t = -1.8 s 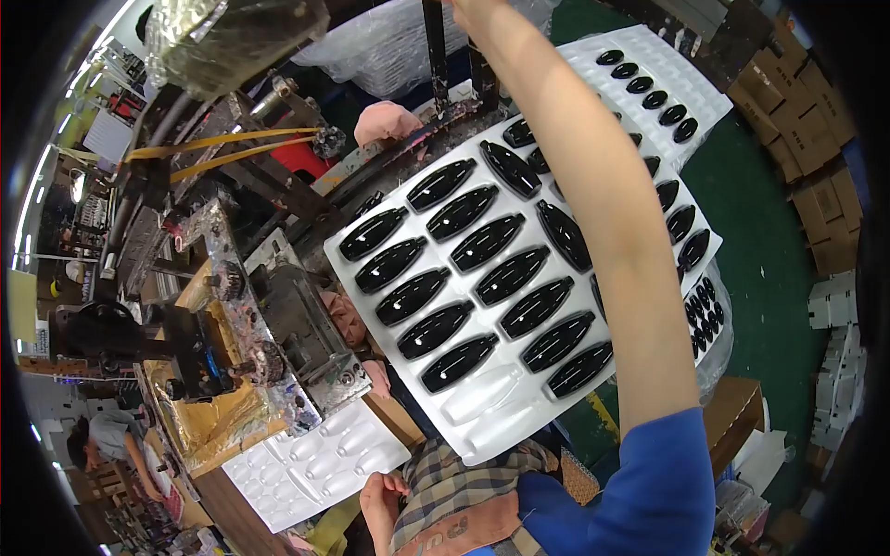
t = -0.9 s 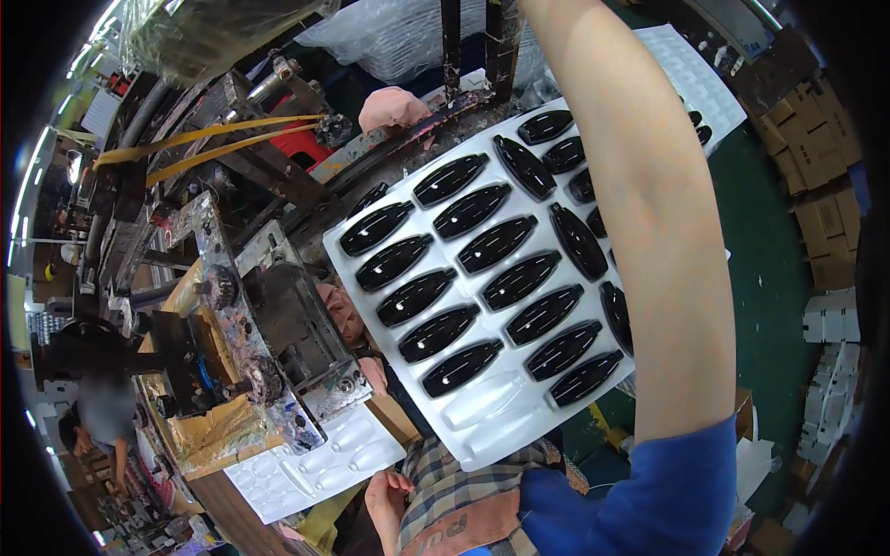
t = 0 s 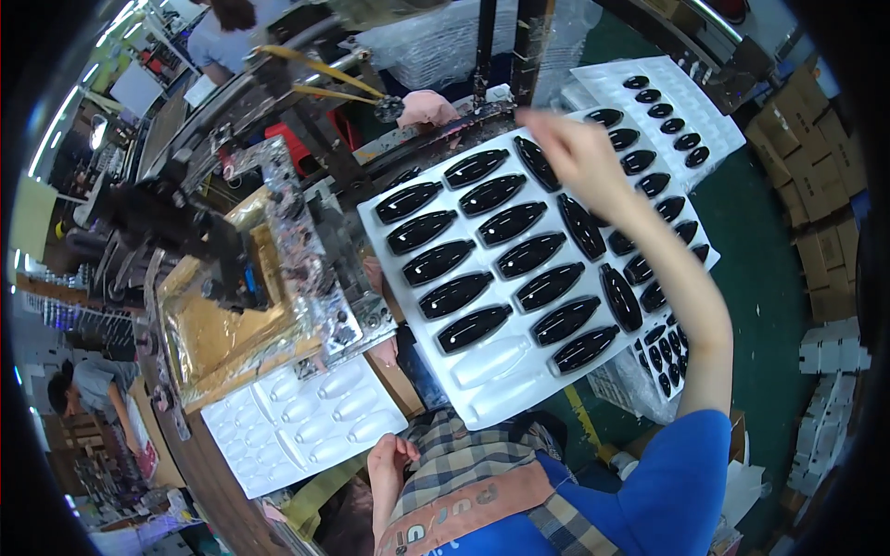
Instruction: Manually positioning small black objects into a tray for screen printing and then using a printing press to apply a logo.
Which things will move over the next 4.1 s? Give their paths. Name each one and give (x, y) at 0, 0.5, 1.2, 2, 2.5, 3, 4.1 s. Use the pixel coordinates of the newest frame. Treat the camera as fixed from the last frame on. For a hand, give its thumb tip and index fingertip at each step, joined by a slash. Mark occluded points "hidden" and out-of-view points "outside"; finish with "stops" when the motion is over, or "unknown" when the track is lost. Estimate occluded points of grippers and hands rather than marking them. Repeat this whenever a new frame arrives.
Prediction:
glossy black bottle: (474, 328) (466, 331) (429, 285) hidden hidden hidden hidden
left hand: (386, 436)/(401, 453) (293, 439)/(313, 441) (130, 211)/(152, 218) (122, 207)/(140, 218) (133, 218)/(149, 230) (224, 447)/(239, 437) (318, 377)/(293, 363)
right hand: (539, 131)/(529, 117) (486, 350)/(474, 319) (442, 316)/(432, 265) (350, 328)/(342, 292) (422, 328)/(406, 285) (461, 347)/(448, 321) (457, 344)/(446, 322)

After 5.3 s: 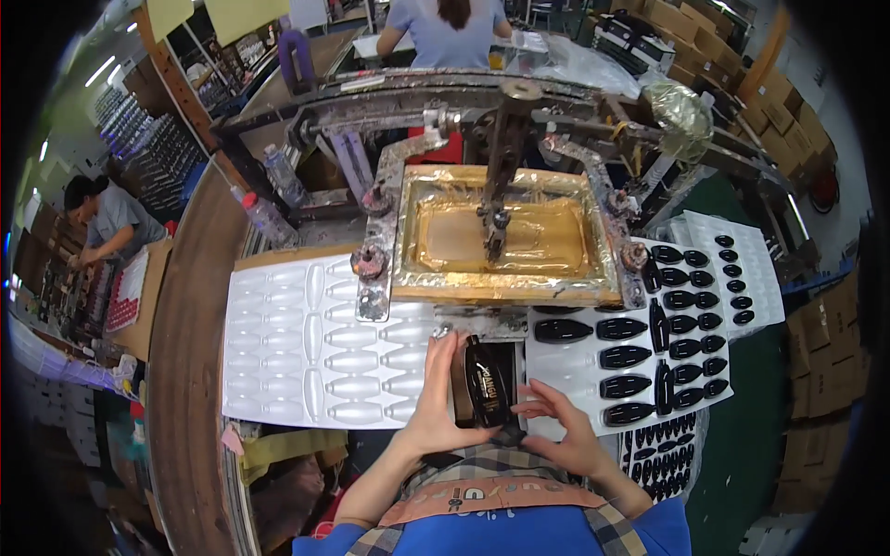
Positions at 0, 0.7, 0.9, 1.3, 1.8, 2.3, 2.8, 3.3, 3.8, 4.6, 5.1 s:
glossy black bottle: (485, 382) (466, 422) (462, 419) (399, 410) (359, 425) (369, 364) hidden hidden hidden hidden (405, 304)
left hand: (495, 424)/(457, 336) (479, 449)/(389, 402) (444, 445)/(367, 391) (359, 380)/(369, 360) (330, 391)/(341, 377) (341, 352)/(346, 346) (371, 310)/(372, 307) (372, 317)/(368, 309) (368, 319)/(367, 310) (377, 312)/(379, 308) (374, 308)/(375, 303)
right hand: (524, 441)/(534, 383) (488, 463)/(503, 417) (482, 460)/(500, 417) (430, 456)/(445, 416) (382, 469)/(403, 436) (460, 453)/(462, 452) (460, 489)/(471, 487) (457, 484)/(464, 480) (465, 464)/(470, 458) (504, 448)/(507, 440) (520, 441)/(522, 432)

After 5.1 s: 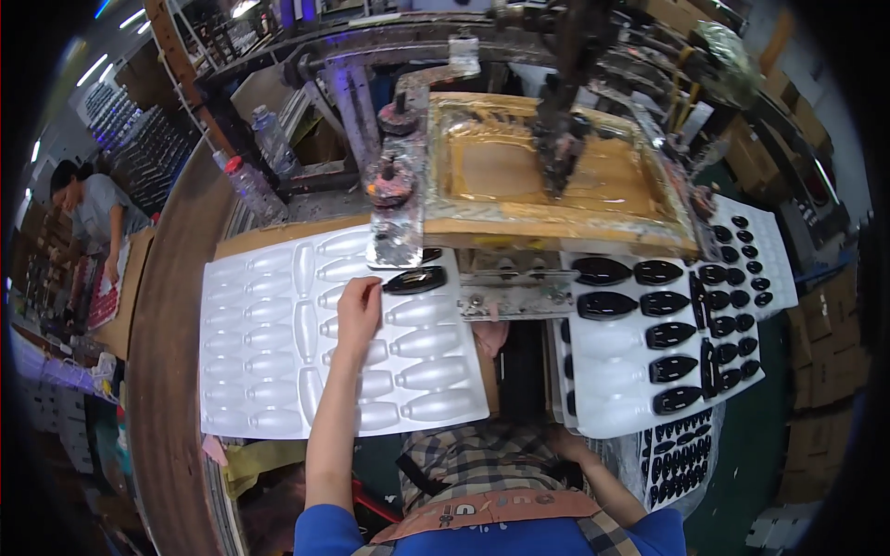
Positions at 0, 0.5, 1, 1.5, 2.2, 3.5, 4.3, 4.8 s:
glossy black bottle: (606, 306) (612, 306) (595, 280) hidden hidden (396, 311) (420, 312) (420, 312)
glossy black bottle: hidden (610, 248) hidden hidden hidden hidden hidden (637, 270)
left hand: (375, 288)/(376, 282) (374, 283)/(373, 273) (367, 287)/(364, 275) (369, 289)/(366, 276) (360, 283)/(356, 272) (352, 296)/(358, 297) (379, 305)/(375, 309) (447, 209)/(446, 192)
right hand: (543, 439)/(543, 428) (624, 332)/(629, 296) (555, 270)/(561, 231) (542, 275)/(542, 241) (605, 294)/(611, 253) (532, 277)/(533, 243) (615, 262)/(612, 232) (621, 288)/(627, 236)

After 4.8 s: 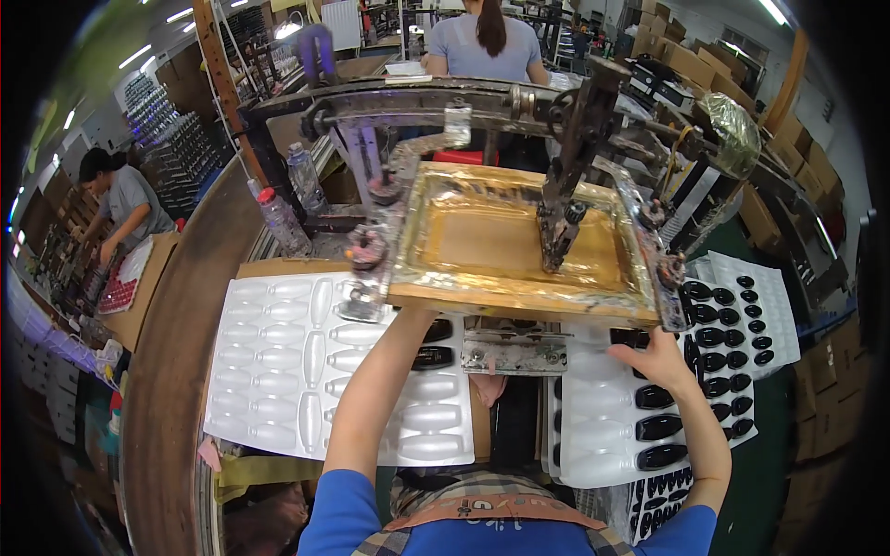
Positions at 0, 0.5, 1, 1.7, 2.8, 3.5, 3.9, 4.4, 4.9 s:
glossy black bottle: hidden (418, 319) (500, 427) (514, 469) (503, 479) (456, 435) (425, 388) stops
left hand: (461, 267)/(462, 251) (389, 291)/(396, 289) (445, 392)/(442, 391) (456, 465)/(445, 450) (436, 463)/(428, 454) (400, 423)/(396, 425) (393, 385)/(392, 391) (393, 353)/(388, 347) (445, 239)/(445, 217)
right hand: (612, 353)/(624, 303) (521, 330)/(517, 301) (547, 482)/(570, 414) (545, 488)/(568, 448) (540, 503)/(558, 467) (563, 477)/(593, 425) (659, 465)/(682, 427) (677, 464)/(688, 436) (583, 341)/(590, 301)

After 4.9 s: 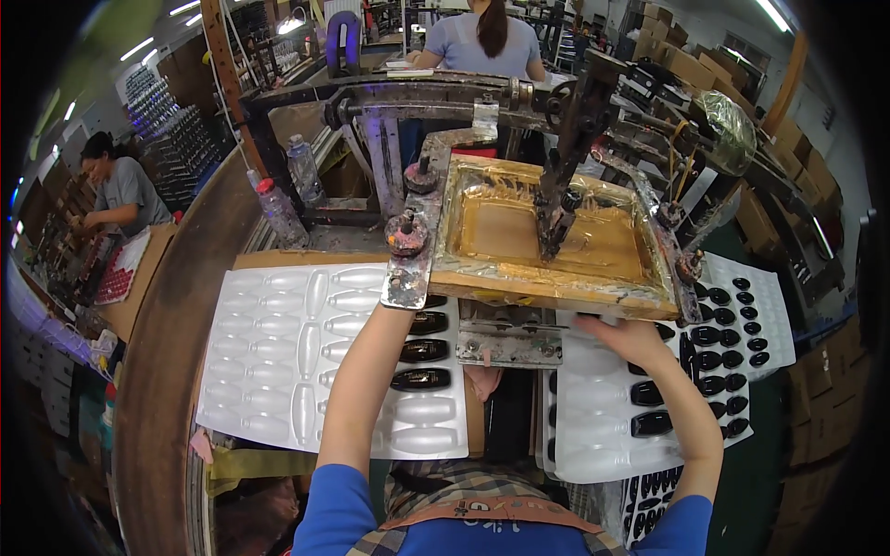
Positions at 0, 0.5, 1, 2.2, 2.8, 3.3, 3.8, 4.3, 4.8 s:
glossy black bottle: hidden hidden hidden (391, 270) (354, 293) (358, 299) (359, 291) stops
left hand: (443, 229)/(444, 208) (327, 261)/(321, 250) (335, 275)/(336, 272) (362, 240)/(367, 238) (325, 281)/(327, 290) (333, 302)/(325, 293) (380, 464)/(375, 415) (368, 445)/(368, 407) (362, 426)/(348, 396)
right hand: (579, 332)/(586, 293) (562, 322)/(563, 292) (565, 260)/(555, 240) (514, 318)/(536, 285) (516, 319)/(533, 281) (517, 319)/(534, 280) (513, 324)/(533, 284) (511, 337)/(534, 296) (643, 427)/(653, 411)

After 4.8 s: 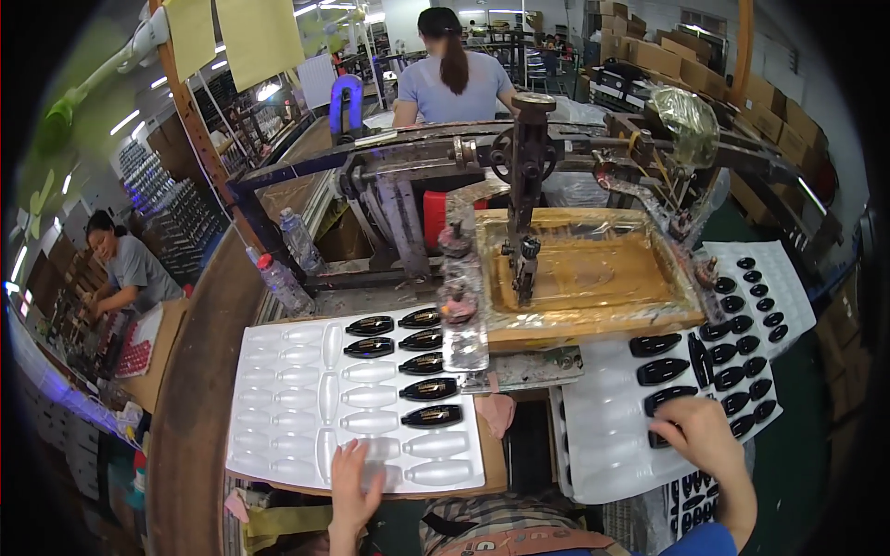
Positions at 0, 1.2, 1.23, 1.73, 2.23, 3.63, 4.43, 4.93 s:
glossy black bottle: hidden (416, 353) (416, 353) (433, 434) (438, 442) stops
glossy black bottle: (665, 434) hidden hidden hidden hidden (438, 469) stops
glossy black bottle: (662, 371) (662, 371) (662, 371) (662, 371) (662, 371) (662, 371) (676, 351) (628, 350)
left hand: (384, 474)/(367, 447) (398, 315)/(402, 303) (385, 332)/(389, 322) (400, 437)/(398, 432) (394, 416)/(389, 408) (403, 465)/(405, 468) (408, 392)/(402, 380) (428, 292)/(422, 270)
right hand: (657, 438)/(666, 420) (526, 354)/(522, 333) (522, 358)/(519, 333) (610, 386)/(622, 338) (682, 415)/(682, 380) (636, 372)/(645, 327) (673, 378)/(677, 343) (616, 384)/(627, 337)

